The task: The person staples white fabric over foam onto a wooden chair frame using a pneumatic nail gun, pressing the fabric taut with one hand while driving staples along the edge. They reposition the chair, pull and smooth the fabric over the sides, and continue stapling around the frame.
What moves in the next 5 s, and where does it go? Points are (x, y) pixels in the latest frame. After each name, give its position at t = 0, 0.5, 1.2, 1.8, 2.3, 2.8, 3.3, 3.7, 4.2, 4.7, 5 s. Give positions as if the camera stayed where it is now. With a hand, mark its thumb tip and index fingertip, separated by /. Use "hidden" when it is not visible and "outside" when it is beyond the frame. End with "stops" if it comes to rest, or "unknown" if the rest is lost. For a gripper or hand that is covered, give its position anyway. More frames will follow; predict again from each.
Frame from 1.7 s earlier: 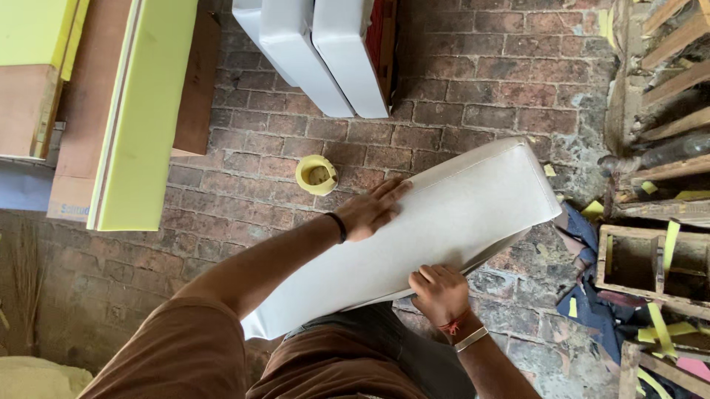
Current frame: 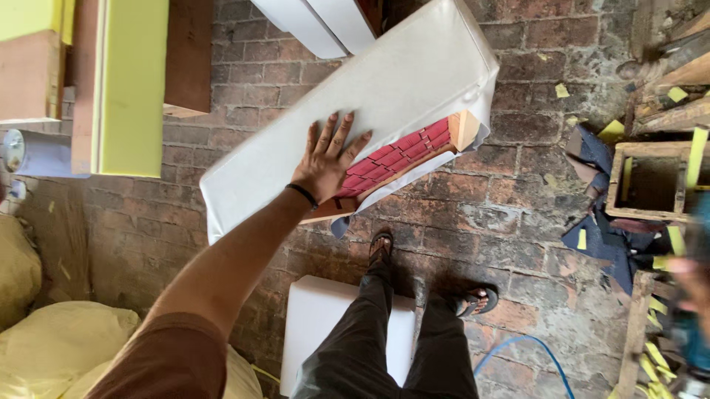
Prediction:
white fabric-covered wooden chair frame: (355, 127) (362, 118) (365, 127) (336, 139) (332, 142) (351, 132) (375, 130) (379, 118) (385, 119) (365, 153) (377, 157)
blue pneumatic staple gun: (697, 283) (371, 204) (352, 220) (314, 244) (292, 252) (418, 218) (444, 176) (426, 177) (423, 198) (586, 267) outside
left hand: (340, 161)/(369, 130) (341, 158)/(367, 130) (283, 220)/(284, 174) (268, 233)/(274, 186) (266, 234)/(266, 190) (395, 142)/(378, 87) (406, 135)/(431, 89) (402, 145)/(422, 88) (390, 125)/(411, 100) (402, 153)/(415, 116) (408, 163)/(412, 128)
right hand: (639, 267)/(669, 249) (386, 189)/(362, 186) (362, 207)/(338, 206) (321, 229)/(302, 232) (297, 238)/(281, 241) (434, 216)/(409, 202) (463, 158)/(450, 161) (440, 161)/(422, 156) (438, 185)/(414, 178) (599, 265)/(572, 233) outside

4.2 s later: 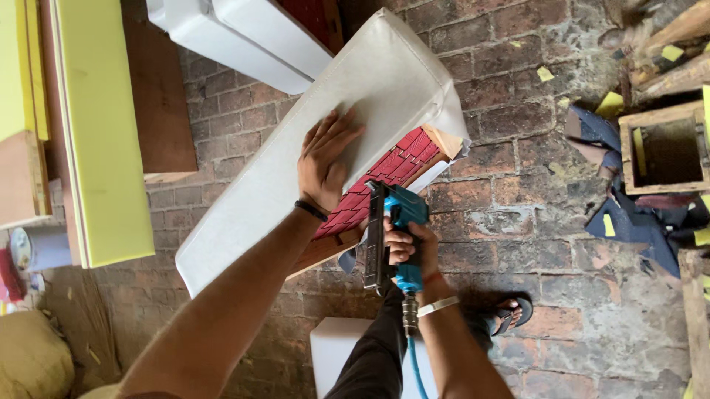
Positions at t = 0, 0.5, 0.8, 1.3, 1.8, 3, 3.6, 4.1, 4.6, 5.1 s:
white fabric-covered wooden chair frame: (330, 157) (314, 201) (335, 198) (390, 176) stops
blue pneumatic staple gun: (397, 235) (609, 301) outside hidden hidden hidden hidden hidden hidden outside
left hand: (339, 161)/(357, 128) (362, 188)/(364, 145) (374, 196)/(368, 156) unknown
right hand: (410, 216)/(381, 214) (626, 301)/(580, 256) outside unknown

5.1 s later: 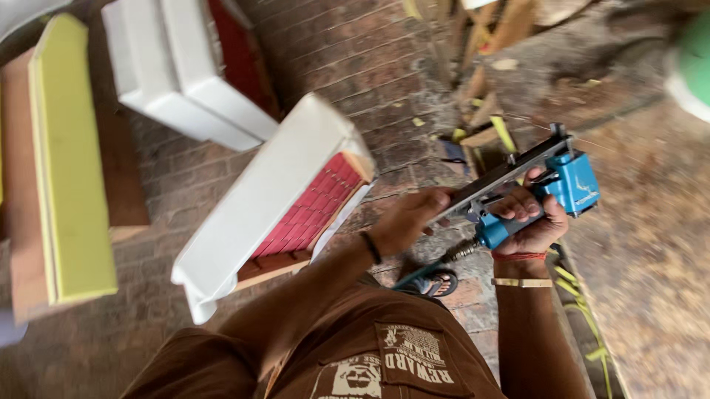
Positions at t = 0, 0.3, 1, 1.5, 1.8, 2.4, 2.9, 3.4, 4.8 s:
white fabric-covered wooden chair frame: (277, 205) (277, 205) (270, 186) (260, 170) (260, 170) (262, 176) stops
blue pneumatic staple gun: (532, 194) (405, 214) (358, 193) (326, 173) (313, 194) (343, 168) (343, 170) (345, 177) (347, 194)
left hand: (443, 196)/(459, 195) (363, 206)/(384, 225) (292, 159)/(270, 141) (277, 146)/(255, 130) (274, 146)/(255, 130) (272, 150)/(256, 134) (272, 155)/(256, 137) stops
right hand: (555, 198)/(534, 181) (411, 204)/(395, 198) (362, 183)/(347, 183) (328, 161)/(321, 165) (315, 186)/(305, 190) (352, 166)/(348, 169) (348, 165)/(345, 166) (352, 174)/(338, 169) (351, 207)/(351, 185)

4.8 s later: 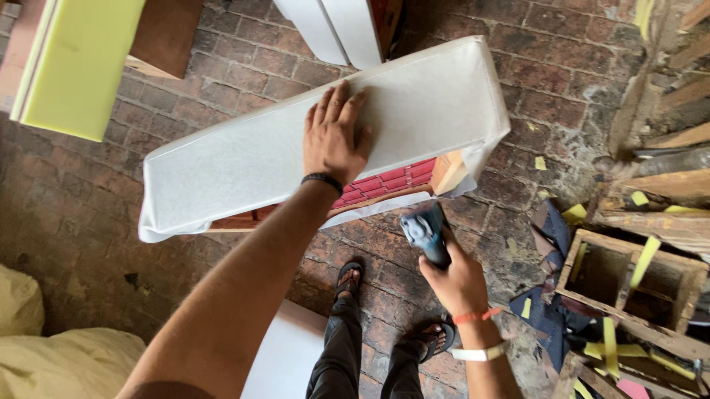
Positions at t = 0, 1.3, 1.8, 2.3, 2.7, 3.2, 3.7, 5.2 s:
white fabric-covered wooden chair frame: (330, 142) (317, 144) (328, 139) (327, 139) (322, 164) (331, 186) (315, 212) (302, 192)
blue pneumatic staple gun: (427, 235) (349, 73) (364, 37) (369, 40) (388, 83) (401, 153) outside outside
left hand: (365, 127)/(360, 89) (381, 123)/(345, 94) (288, 104)/(304, 110) (337, 134)/(346, 96) (357, 206)/(349, 146) (362, 226)/(361, 163) (422, 286)/(429, 226) (291, 228)/(301, 218)
right hand: (421, 258)/(440, 227) (390, 125)/(409, 65) (394, 119)/(417, 60) (400, 126)/(422, 68) (399, 145)/(424, 95) (402, 182)/(439, 140) outside (429, 279)/(438, 255)

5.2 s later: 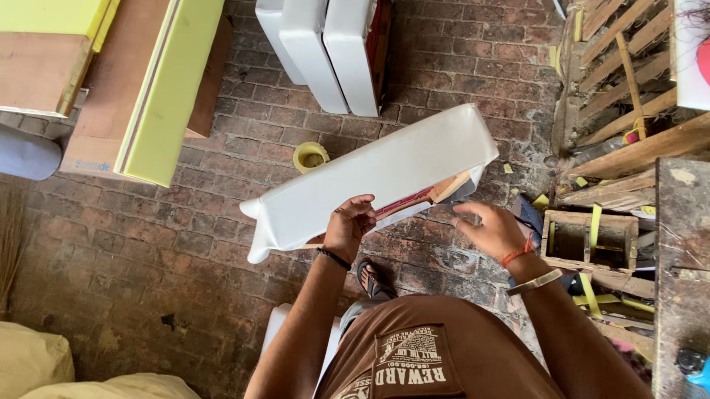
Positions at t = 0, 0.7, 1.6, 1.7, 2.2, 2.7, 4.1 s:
white fabric-covered wooden chair frame: (372, 183) (373, 178) (365, 175) stops
left hand: (367, 206)/(371, 199) (381, 207)/(357, 178) (371, 211)/(344, 177) stops
right hand: (454, 222)/(456, 211) (414, 174)/(418, 133) (400, 171)/(398, 132) (397, 166)/(388, 124) (390, 167)/(397, 129) (409, 151)/(408, 120) (412, 171)/(395, 132)

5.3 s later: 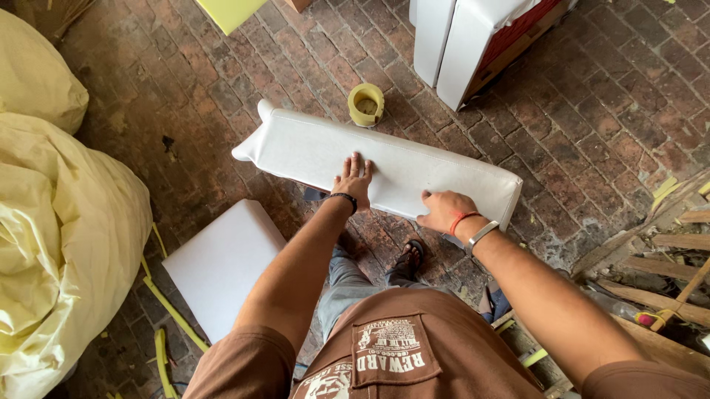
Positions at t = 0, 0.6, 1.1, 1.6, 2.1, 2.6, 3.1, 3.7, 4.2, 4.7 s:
left hand: (362, 207)/(370, 156) (359, 201)/(372, 154) (361, 203)/(372, 153) (363, 205)/(370, 153) (366, 210)/(369, 154) (361, 204)/(370, 154) (358, 200)/(372, 154) (366, 204)/(373, 155) (359, 200)/(374, 155) (357, 191)/(355, 146)
right hand: (416, 217)/(423, 188) (416, 203)/(429, 169) (415, 199)/(427, 177) (422, 189)/(445, 158) (413, 193)/(438, 150) (459, 172)/(440, 172) (397, 192)/(398, 174) (396, 206)/(396, 173) (471, 201)/(481, 181) (476, 175)/(496, 184)

